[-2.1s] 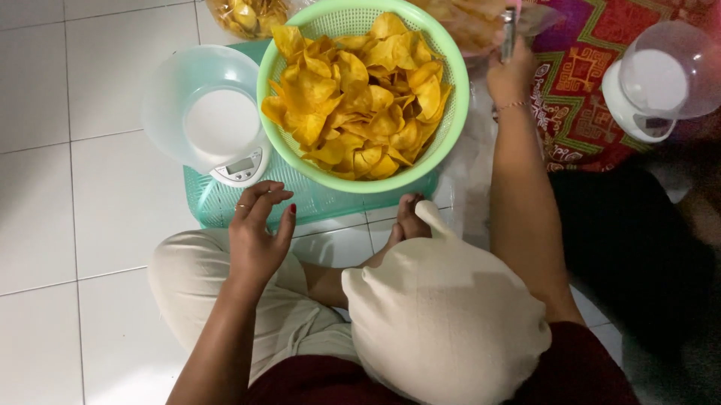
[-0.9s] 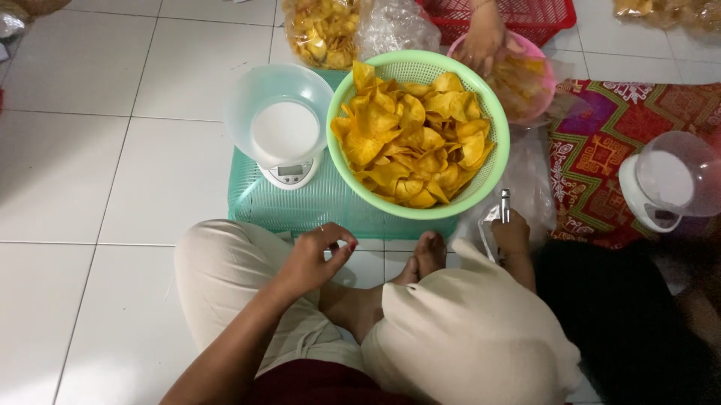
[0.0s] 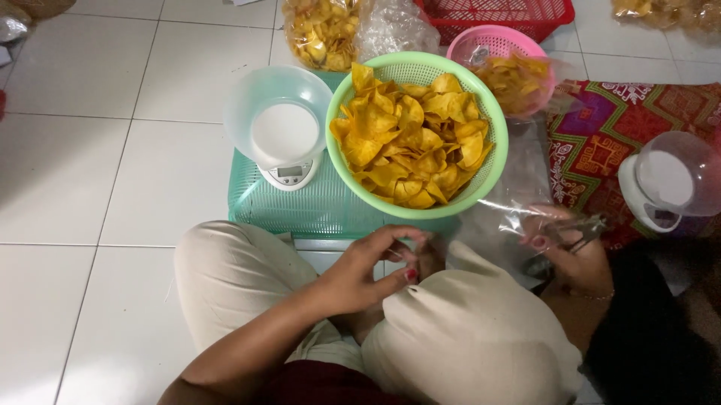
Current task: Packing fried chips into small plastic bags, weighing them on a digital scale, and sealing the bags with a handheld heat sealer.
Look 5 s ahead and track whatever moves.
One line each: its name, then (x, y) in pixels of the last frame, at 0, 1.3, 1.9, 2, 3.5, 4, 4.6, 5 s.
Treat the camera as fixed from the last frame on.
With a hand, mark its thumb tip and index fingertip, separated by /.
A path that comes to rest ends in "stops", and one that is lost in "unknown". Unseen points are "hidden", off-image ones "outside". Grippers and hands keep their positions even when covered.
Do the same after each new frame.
metal tongs: (569, 242) (498, 241) (493, 251) (501, 253) (530, 209) (634, 202) (489, 232) (565, 184)
small clear plastic bag: (513, 225) (462, 246) (462, 258) (465, 263) (482, 296) (338, 197) (285, 195) (309, 214)
small clear plastic bag: hidden hidden hidden hidden (558, 185) (609, 177) (510, 195) hidden
left hand: (408, 278)/(420, 234) (436, 272)/(428, 272) (423, 293)/(415, 292) (425, 295)/(416, 295) (398, 258)/(384, 260) (309, 239)/(296, 242) (318, 241)/(309, 248) (325, 261)/(317, 261)
right hand: (532, 242)/(525, 211) (476, 272)/(473, 186) (470, 268)/(473, 243) (474, 270)/(480, 243) (525, 194)/(527, 185) (596, 203)/(603, 204) (486, 208)/(477, 217) (550, 164)/(560, 147)

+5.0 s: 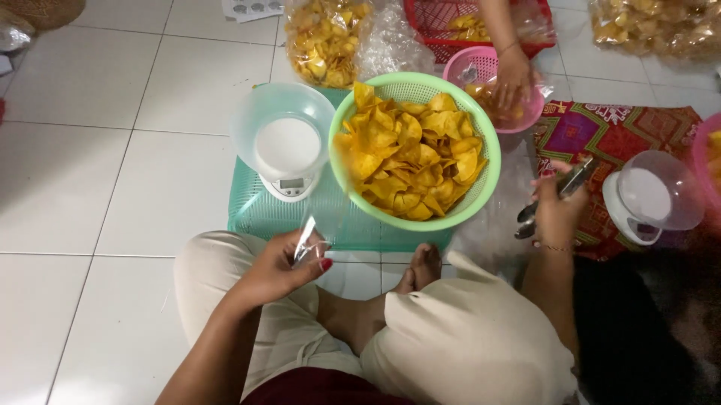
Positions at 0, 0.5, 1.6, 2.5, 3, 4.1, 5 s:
metal tongs: (555, 198) (380, 263) (417, 252) (404, 227) (399, 239) (393, 251) (391, 248)
small clear plastic bag: (315, 219) (356, 247) (360, 254) (335, 242) (326, 246) (356, 268) (357, 270)
left hand: (329, 265)/(322, 265) (326, 287)/(336, 276) (339, 295)/(348, 279) (303, 248)/(297, 201) (278, 229)/(266, 196) (348, 267)/(339, 265) (344, 260)/(347, 258)
right hand: (542, 179)/(551, 163) (381, 276)/(347, 228) (409, 282)/(383, 240) (400, 219)/(385, 216) (384, 247)/(374, 220) (377, 255)/(378, 246) (381, 243)/(385, 246)

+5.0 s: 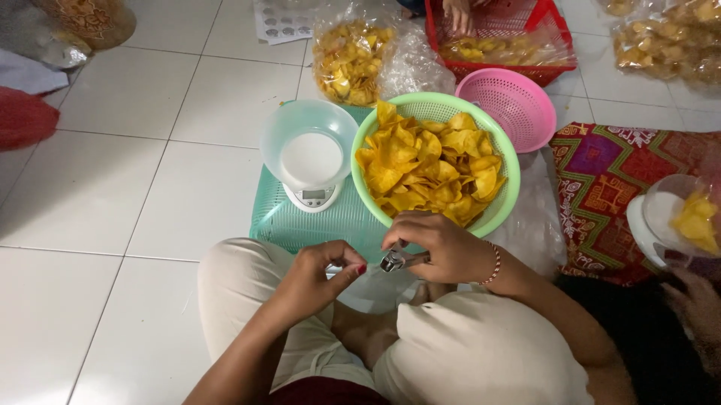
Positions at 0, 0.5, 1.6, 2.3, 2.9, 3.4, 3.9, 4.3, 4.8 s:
metal tongs: (406, 259) (406, 275) (397, 282) (420, 266) (412, 271) (400, 253) (406, 255) (408, 247) (405, 235)
small clear plastic bag: (372, 279) (364, 264) (372, 275) (337, 203) (319, 225) (318, 208) (328, 222) (310, 219) (279, 208)
left hand: (359, 269)/(362, 267) (353, 259)/(353, 256) (362, 265)/(374, 247) (334, 265)/(356, 243) (272, 215)/(269, 197) (309, 214)/(303, 196) (332, 215)/(330, 208) (315, 218)/(321, 199) (295, 216)/(290, 179)
right hand: (396, 253)/(400, 256) (402, 278)/(362, 247) (398, 294)/(367, 266) (401, 272)/(377, 227) (397, 264)/(369, 238) (394, 262)/(368, 239) (395, 274)/(371, 250) (403, 262)/(372, 234) (402, 243)/(373, 197)

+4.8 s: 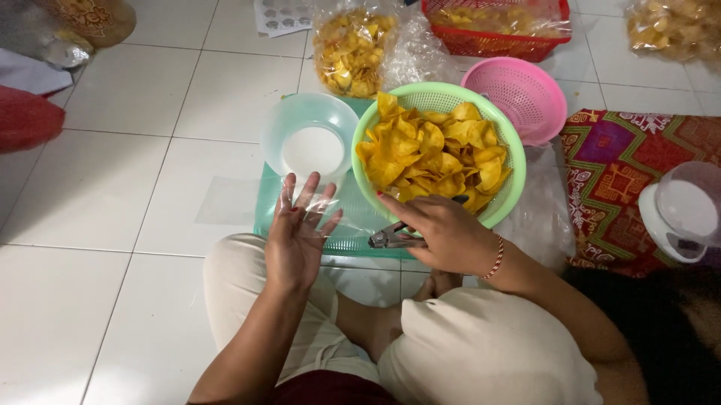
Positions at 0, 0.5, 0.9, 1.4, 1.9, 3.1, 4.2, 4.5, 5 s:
metal tongs: (411, 231) (422, 219) (423, 218) (430, 219) (429, 224) (416, 224) (411, 243) (414, 237) (417, 228)
small clear plastic bag: (282, 206) (277, 209) (278, 218) (277, 221) (280, 250) (283, 231) (290, 217) (288, 216) (281, 192)
left hand: (299, 213)/(293, 175) (308, 226)/(296, 174) (310, 229)/(296, 178) (304, 224)/(303, 182) (333, 242)/(351, 204) (320, 222)/(341, 187) (327, 225)/(349, 193) (322, 222)/(347, 191) (357, 276)/(329, 185)
right hand: (408, 238)/(377, 192) (399, 231)/(397, 241) (399, 233)/(388, 219) (406, 224)/(385, 212) (406, 233)/(383, 211) (394, 245)/(374, 200) (396, 272)/(365, 238) (399, 265)/(364, 220) (405, 249)/(371, 202)

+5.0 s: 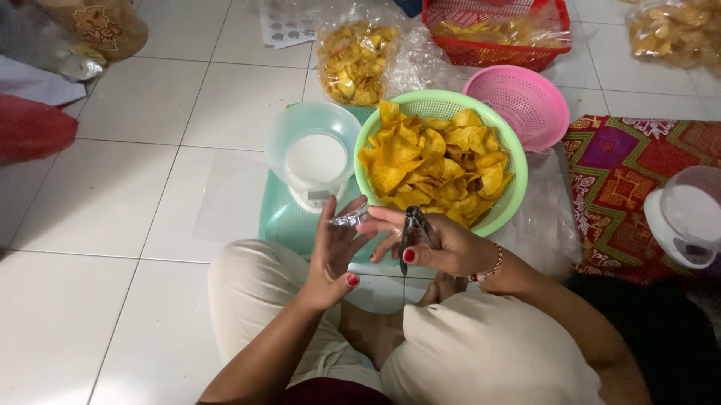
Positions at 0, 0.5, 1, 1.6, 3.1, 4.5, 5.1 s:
metal tongs: (416, 234) (411, 238) (407, 239) (398, 251) (397, 265) (485, 191) (508, 188)
small clear plastic bag: (282, 200) (274, 192) (293, 184) (292, 185) (281, 195) (297, 197) (300, 200)
left hand: (357, 282)/(329, 193) (341, 216)/(307, 172) (354, 228)/(324, 187) (338, 216)/(322, 184) (304, 208)/(302, 182) (296, 205)/(304, 204) (298, 205)/(306, 203)
right hand: (403, 255)/(370, 209) (406, 267)/(368, 222) (401, 272)/(370, 219) (390, 276)/(360, 231) (398, 294)/(359, 232) (458, 210)/(488, 169) (481, 202)/(498, 175)

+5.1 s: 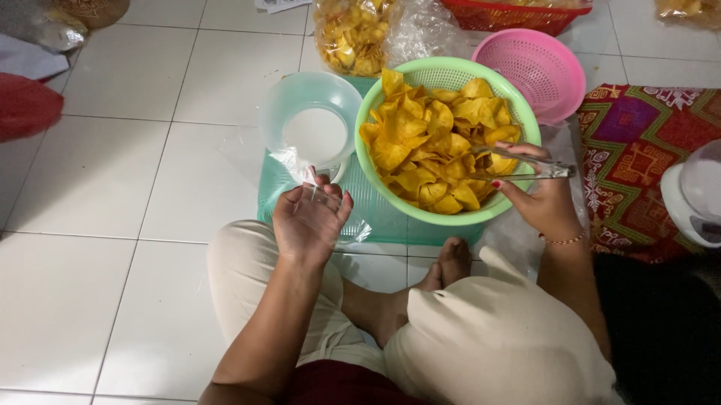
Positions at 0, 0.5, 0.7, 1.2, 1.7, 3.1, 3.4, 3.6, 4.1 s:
metal tongs: (522, 165) (548, 167) (544, 169) (528, 168) (532, 169) hidden hidden (561, 335) (522, 157)
left hand: (297, 185)/(305, 184) (297, 186)/(312, 178) (298, 187)/(312, 178) (298, 187)/(311, 178) (298, 185)/(311, 178) (308, 189)/(318, 186) (309, 193)/(320, 187) (311, 195)/(321, 180) (313, 194)/(322, 194)
right hand: (492, 180)/(511, 152) (515, 171)/(540, 155) (512, 171)/(537, 156) (500, 170)/(524, 159) (502, 168)/(526, 157) unknown

